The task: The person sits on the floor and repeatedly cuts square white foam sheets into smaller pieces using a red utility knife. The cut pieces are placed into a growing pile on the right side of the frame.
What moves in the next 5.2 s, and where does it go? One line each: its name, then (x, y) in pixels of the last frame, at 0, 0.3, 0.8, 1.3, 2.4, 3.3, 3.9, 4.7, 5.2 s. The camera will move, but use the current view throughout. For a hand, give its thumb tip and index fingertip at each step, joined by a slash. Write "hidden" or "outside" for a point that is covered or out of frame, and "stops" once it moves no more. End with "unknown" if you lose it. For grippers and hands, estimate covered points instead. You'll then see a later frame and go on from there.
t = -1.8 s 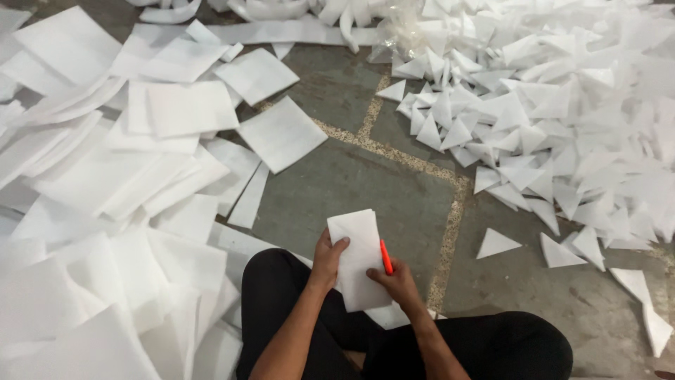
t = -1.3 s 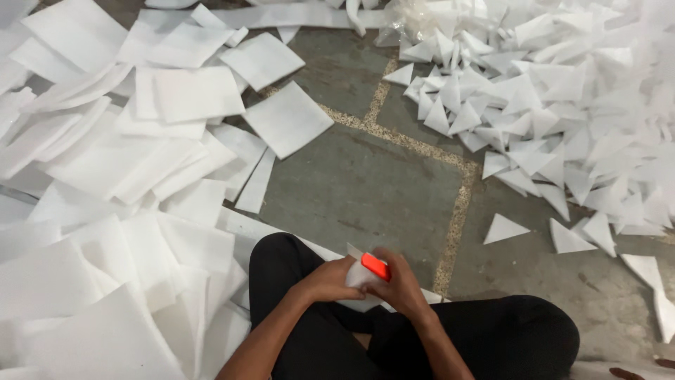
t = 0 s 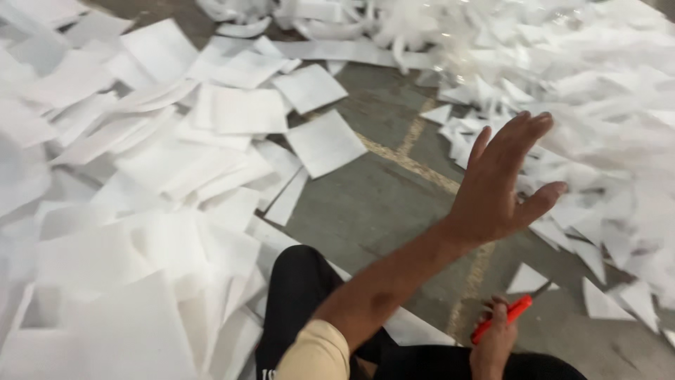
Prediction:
red utility knife: (506, 315) (469, 304) (437, 288) (498, 281) (388, 253) (381, 232) (387, 278) (383, 225) (396, 286)
square white foam sheet: (228, 253) (228, 253) (241, 245) (434, 258) (375, 232) (377, 232) (380, 231) (379, 233) (389, 231)
left hand: (549, 199)/(536, 146) (329, 229)/(333, 196) (255, 226)/(264, 208) (390, 221)/(393, 211) (358, 259)/(363, 218) (362, 260)/(367, 222) (372, 257)/(371, 233) (371, 261)/(368, 222) (383, 259)/(372, 229)
right hand: (499, 302)/(493, 296) (453, 297)/(449, 291) (419, 296)/(420, 289) (478, 277)/(474, 271) (386, 280)/(395, 252) (384, 247)/(383, 228) (388, 303)/(393, 275) (386, 240)/(387, 223) (398, 312)/(402, 283)

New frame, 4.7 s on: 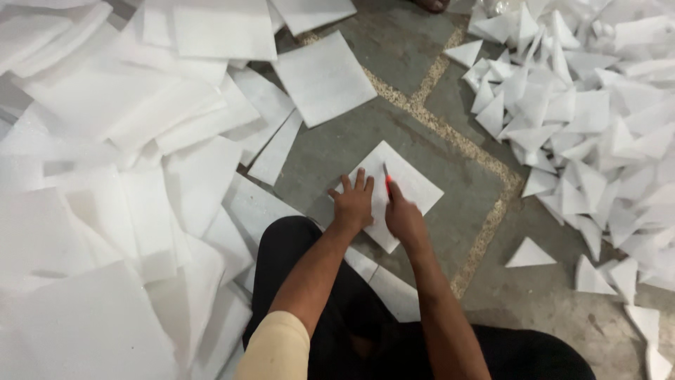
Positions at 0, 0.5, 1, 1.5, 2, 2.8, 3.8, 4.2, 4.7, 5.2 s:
red utility knife: (389, 185) (403, 258) (401, 177) (397, 283) (397, 209) (393, 258) (429, 228) (427, 230) (407, 241) (418, 261)
square white foam sheet: (386, 196) (397, 195) (398, 196) (396, 194) (391, 195) (389, 192) (394, 228) (399, 224) (389, 190) (398, 279)
left hand: (371, 224)/(371, 179) (385, 223)/(374, 187) (380, 218)/(381, 178) (379, 215)/(376, 181) (378, 217)/(378, 179) (376, 213)/(374, 173) (392, 223)/(384, 204) (394, 219)/(393, 207) (388, 195)/(385, 180) (395, 283)/(397, 236)
right hand: (391, 203)/(393, 182) (403, 286)/(409, 256) (398, 197)/(404, 172) (400, 312)/(404, 282) (394, 233)/(403, 207) (393, 283)/(400, 254) (416, 237)/(409, 235) (407, 234)/(414, 226) (399, 252)/(409, 243) (406, 292)/(413, 263)

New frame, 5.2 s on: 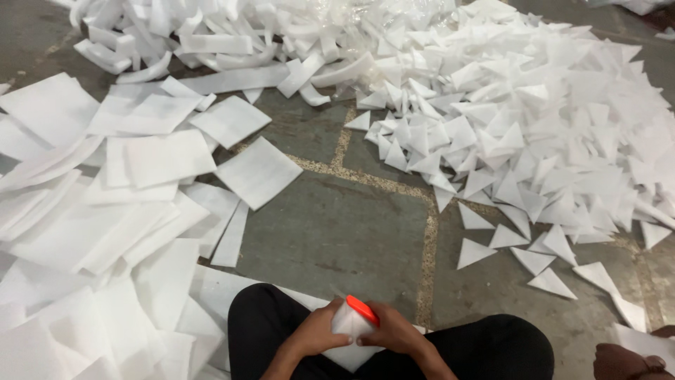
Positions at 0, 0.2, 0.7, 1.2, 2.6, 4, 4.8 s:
red utility knife: (361, 308) (370, 293) (364, 304) (434, 285) (370, 297) (304, 260) (322, 286)
square white foam sheet: (351, 334) (348, 316) (354, 339) hidden hidden hidden hidden
square white foam sheet: hidden hidden hidden hidden outside (306, 263) (310, 263)
left hand: (350, 338)/(340, 295) (345, 310)/(328, 285) (366, 332)/(363, 304) (462, 202)/(451, 150) (53, 363)/outside (301, 298)/(289, 254) (307, 297)/(294, 253)
right hand: (359, 341)/(359, 313) (365, 316)/(373, 302) (365, 314)/(372, 295) (451, 275)/(429, 267) (370, 277)/(353, 275) (311, 283)/(306, 256) (328, 305)/(324, 281)

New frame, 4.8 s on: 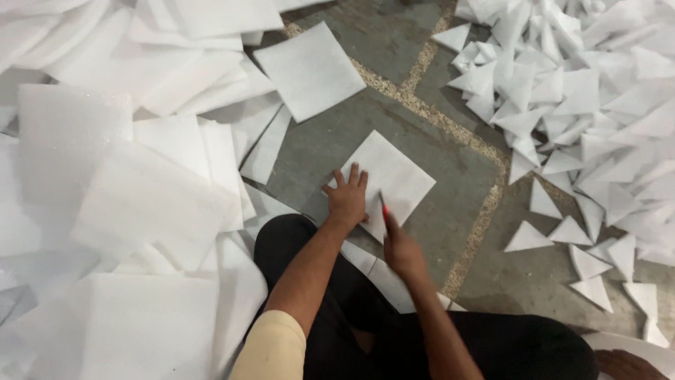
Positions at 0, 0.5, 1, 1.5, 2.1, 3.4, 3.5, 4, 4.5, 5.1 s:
red utility knife: (386, 214) (394, 252) (378, 157) (388, 214) (391, 197) (398, 202) (395, 185) (393, 187) (426, 219) (416, 211)
square white foam sheet: (380, 186) (372, 185) (379, 191) (383, 189) (384, 185) (390, 186) (389, 186) (389, 186) (394, 191) (390, 209)
left hand: (366, 219)/(365, 169) (369, 225)/(364, 180) (360, 214)/(358, 169) (367, 216)/(363, 169) (372, 213)/(365, 170) (374, 207)/(378, 169) (373, 207)/(377, 167) (372, 205)/(375, 169) (371, 210)/(375, 177) (394, 202)/(388, 183)
right hand: (388, 235)/(389, 210) (395, 279)/(402, 249) (378, 180)/(381, 154) (389, 238)/(391, 210) (389, 221)/(397, 194) (395, 227)/(404, 200) (394, 208)/(401, 182) (392, 206)/(396, 182) (423, 235)/(428, 228) (410, 218)/(401, 216)

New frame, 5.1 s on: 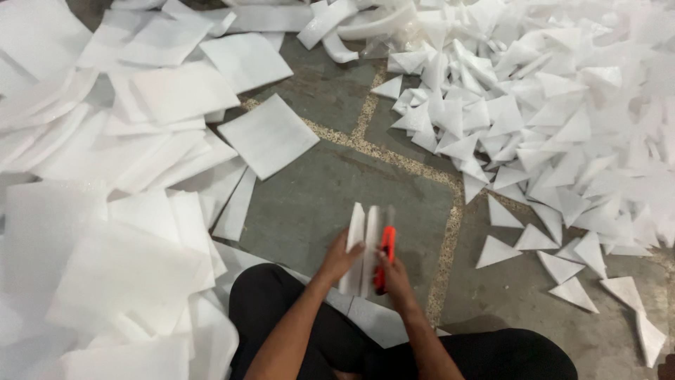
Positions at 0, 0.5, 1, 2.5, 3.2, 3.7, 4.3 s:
red utility knife: (387, 248) (391, 252) (387, 277) (490, 271) (393, 253) (386, 241) (347, 245)
square white foam sheet: (362, 250) (364, 254) (368, 295) hidden hidden hidden hidden
square white foam sheet: (129, 283) (129, 283) (129, 283) (129, 283) (130, 251) (279, 190) (320, 222)
left hand: (363, 243)/(356, 226) (354, 239)/(355, 227) (375, 284)/(371, 263) (482, 206)/(483, 158) (123, 231)/(76, 221) (259, 187)/(241, 172) (316, 247)/(315, 205)
right hand: (382, 256)/(374, 255) (374, 265)/(374, 261) (376, 294)/(385, 272) (480, 266)/(476, 260) (376, 257)/(382, 243) (381, 258)/(382, 249) (351, 271)/(352, 240)

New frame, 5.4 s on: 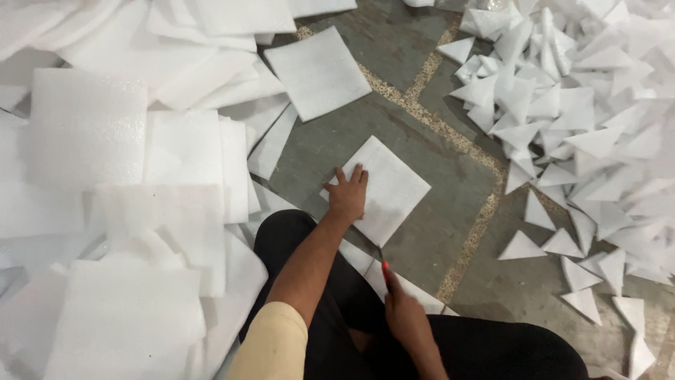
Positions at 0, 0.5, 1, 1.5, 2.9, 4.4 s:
red utility knife: (386, 271) (389, 217) (377, 149) (388, 278) (391, 263) (431, 213)
square white foam sheet: (377, 191) (380, 183) (377, 186) (381, 188) (387, 191) (399, 204)
left hand: (360, 218)/(364, 171) (363, 215)/(361, 172) (357, 210)/(363, 169) (362, 218)/(366, 172) (365, 206)/(365, 201) (367, 207)/(360, 179)
right hand: (389, 296)/(391, 269) (390, 239)/(395, 212) (377, 167)/(381, 144) (391, 306)/(394, 276) (392, 290)/(398, 258) (423, 229)/(427, 222)

